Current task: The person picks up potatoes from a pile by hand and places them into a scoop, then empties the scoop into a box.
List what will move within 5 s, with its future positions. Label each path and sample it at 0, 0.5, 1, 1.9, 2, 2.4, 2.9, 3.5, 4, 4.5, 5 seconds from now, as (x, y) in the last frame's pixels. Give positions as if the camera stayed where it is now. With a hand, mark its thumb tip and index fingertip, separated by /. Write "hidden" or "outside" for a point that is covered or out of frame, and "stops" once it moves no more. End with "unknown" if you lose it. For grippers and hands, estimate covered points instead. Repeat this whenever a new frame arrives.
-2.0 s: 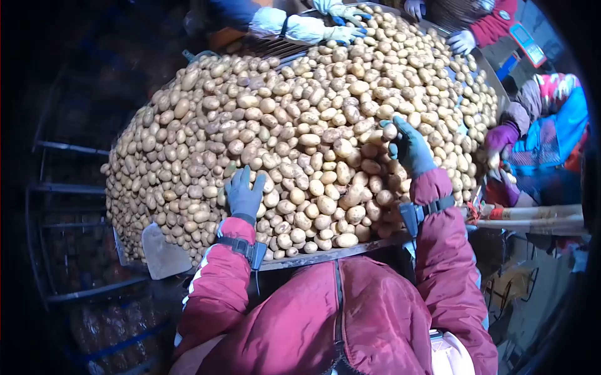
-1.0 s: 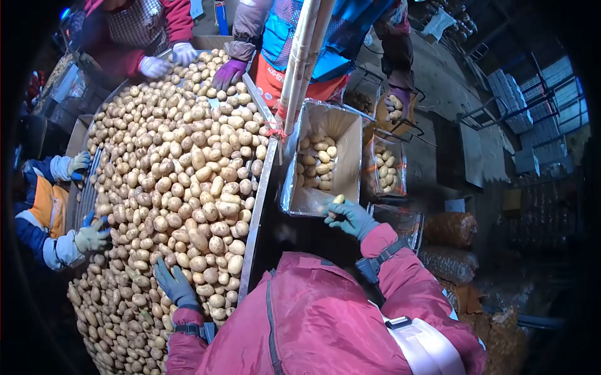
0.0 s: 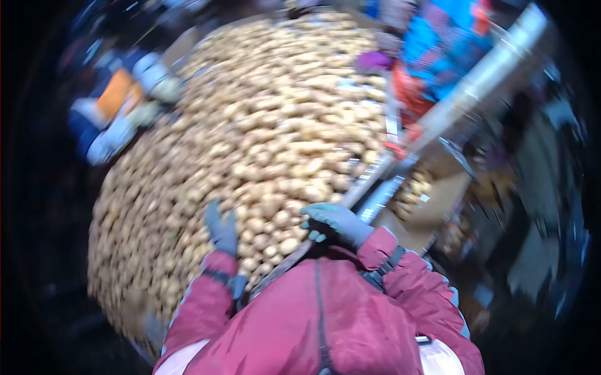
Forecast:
white plastic scoop: (156, 330) (156, 330) (156, 330) (156, 330) (156, 330) (156, 330) (156, 330) (167, 342) (117, 355) (139, 335) (260, 212)
left hand: (230, 212)/(216, 201) (242, 209)/(223, 203) (264, 123)/(238, 114) (266, 166)/(250, 149) (230, 180)/(216, 173) (248, 216)/(238, 201) (182, 291)/(165, 289) (176, 345)/(175, 347) (126, 365)/(125, 365) (170, 281)/(167, 275) (201, 177)/(202, 168)
right hand: (310, 215)/(302, 211) (262, 235)/(250, 218) (274, 153)/(269, 140) (269, 215)/(265, 210) (258, 213)/(255, 208) (252, 205)/(247, 194) (261, 163)/(257, 158) (210, 234)/(209, 229) (191, 260)/(190, 256) (233, 261)/(231, 243) (318, 228)/(320, 231)

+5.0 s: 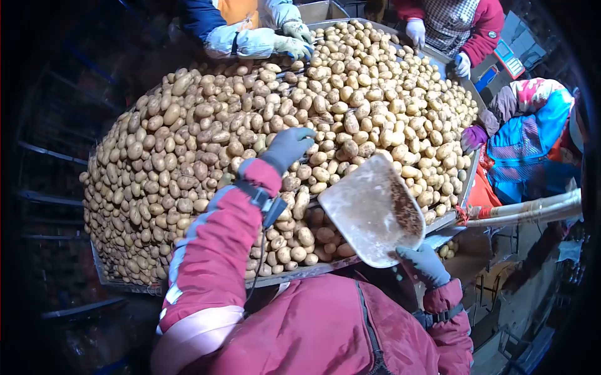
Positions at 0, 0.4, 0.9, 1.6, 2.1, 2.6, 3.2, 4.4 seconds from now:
white plastic scoop: (374, 212) (375, 204) (367, 204) (405, 204) (402, 203) (397, 203) (385, 232) (381, 216)
small oval potato: hidden (338, 156) (387, 222) (418, 201) (423, 218) (411, 218) (388, 239) (396, 234)
small oval potato: hidden hidden (310, 129) (405, 203) (402, 214) (403, 212) (381, 232) (390, 228)
large round potato: hidden hidden hidden hidden hidden (363, 98) (421, 171) (411, 101)
left hand: (313, 143)/(314, 134) (328, 151)/(328, 146) (313, 131)/(312, 126) (409, 120)/(396, 96) (365, 126)/(358, 105) (365, 104)/(362, 92) (426, 158)/(429, 169) (418, 94)/(420, 100)
right hand: (399, 249)/(393, 252) (405, 232)/(401, 241) (397, 226)/(391, 232) (422, 233)/(418, 227) (423, 233)/(420, 223) (422, 232)/(417, 226) (397, 258)/(392, 258) (403, 250)/(399, 243)

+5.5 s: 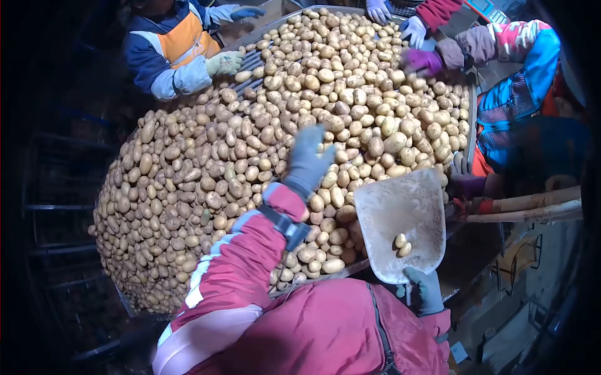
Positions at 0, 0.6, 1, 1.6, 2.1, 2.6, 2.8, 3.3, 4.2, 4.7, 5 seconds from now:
white plastic scoop: (401, 223) (387, 217) (384, 218) (381, 228) (382, 229) (382, 225) (383, 225) (380, 221) stops
small oval potato: (405, 249) (392, 242) (392, 242) (392, 250) (391, 252) (384, 247) (388, 247) (387, 243) (381, 242) stops
small oval potato: (400, 241) (385, 235) (385, 235) (384, 245) (382, 246) (376, 239) (375, 238) (374, 235) stops
small round potato: hidden hidden hidden (315, 156) (379, 235) (388, 235) (393, 232) (390, 230) stops
small round potato: hidden hidden hidden hidden (335, 148) (378, 219) (382, 224) stops
small brownish potato: hidden hidden hidden hidden hidden hidden hidden hidden (291, 180) (371, 208) (395, 237)
left hand: (339, 153)/(332, 131) (337, 174)/(333, 157) (332, 190)/(331, 178) (321, 159)/(317, 153) (336, 151)/(335, 143) (317, 165)/(313, 151) (306, 196)/(307, 181) (314, 171)/(318, 160) (290, 188)/(291, 181) (297, 187)/(298, 179) (278, 205)/(281, 195)
right hand: (409, 272)/(407, 258) (399, 263)/(397, 251) (400, 263)/(396, 252) (403, 268)/(398, 256) (402, 269)/(397, 264) (400, 265)/(395, 251) (398, 267)/(392, 255) (395, 265)/(391, 257) stops

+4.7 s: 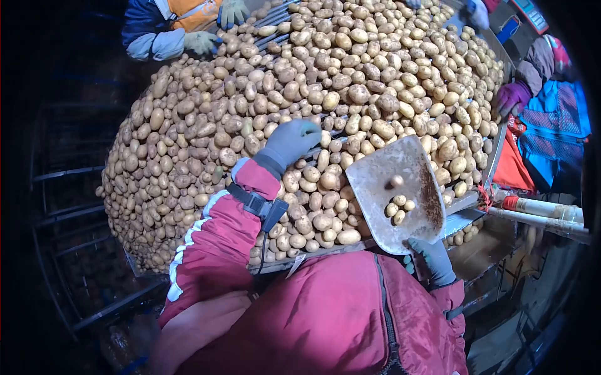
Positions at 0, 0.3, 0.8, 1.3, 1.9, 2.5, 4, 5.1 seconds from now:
white plastic scoop: (397, 194) (400, 193) (396, 191) (397, 191) (400, 188) (400, 188) (398, 183) (397, 182)
small oval potato: (392, 209) (394, 209) (391, 206) (392, 206) (395, 203) (395, 204) (392, 199) (392, 197)
small brownish potato: (396, 181) (417, 215) (402, 224) (403, 224) (405, 220) (405, 221) (403, 217) (404, 215)
small brownish potato: hidden hidden (304, 155) (377, 197) (384, 194) (385, 190) (382, 185) (382, 184)
left hand: (320, 148)/(322, 140) (297, 166)/(301, 155) (300, 169)/(305, 164) (318, 126)/(322, 117) (341, 130)/(345, 123) (308, 120)/(305, 109) (313, 121)/(321, 110) (326, 106)/(325, 99)

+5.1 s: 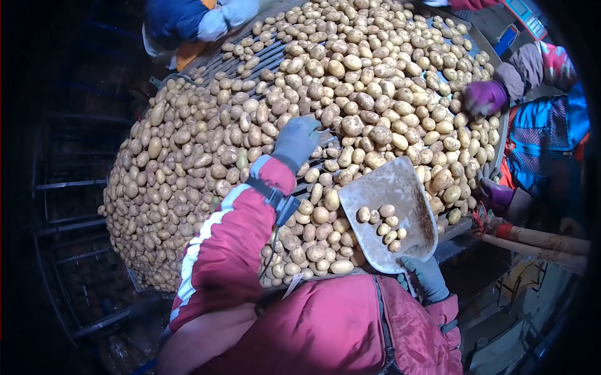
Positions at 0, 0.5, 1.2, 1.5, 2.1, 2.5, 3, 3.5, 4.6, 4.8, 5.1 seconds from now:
left hand: (319, 139)/(318, 131) (330, 138)/(328, 129) (319, 134)/(330, 122) (318, 132)/(326, 124) (315, 139)/(321, 126) (329, 162)/(334, 156) (321, 132)/(323, 118) (317, 132)/(327, 120) (316, 132)/(317, 125) (314, 136)/(318, 130) (312, 134)/(314, 130)

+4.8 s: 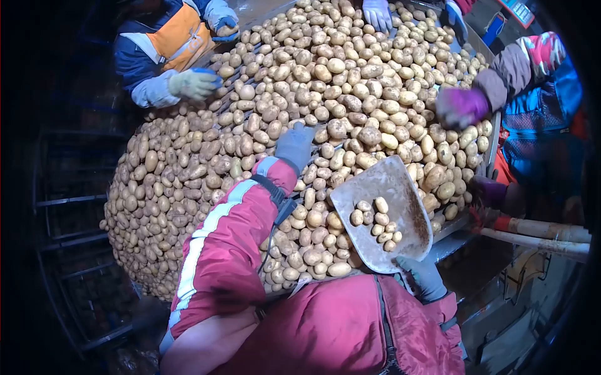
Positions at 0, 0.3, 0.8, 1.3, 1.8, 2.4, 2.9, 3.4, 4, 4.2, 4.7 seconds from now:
left hand: (305, 141)/(309, 135) (303, 139)/(305, 135) (319, 113)/(318, 100) (302, 139)/(299, 133) (311, 137)/(309, 129) (331, 150)/(328, 139) (304, 138)/(297, 123) (286, 136)/(272, 121) (280, 134)/(281, 128) (279, 128)/(285, 116) (284, 134)/(289, 119)

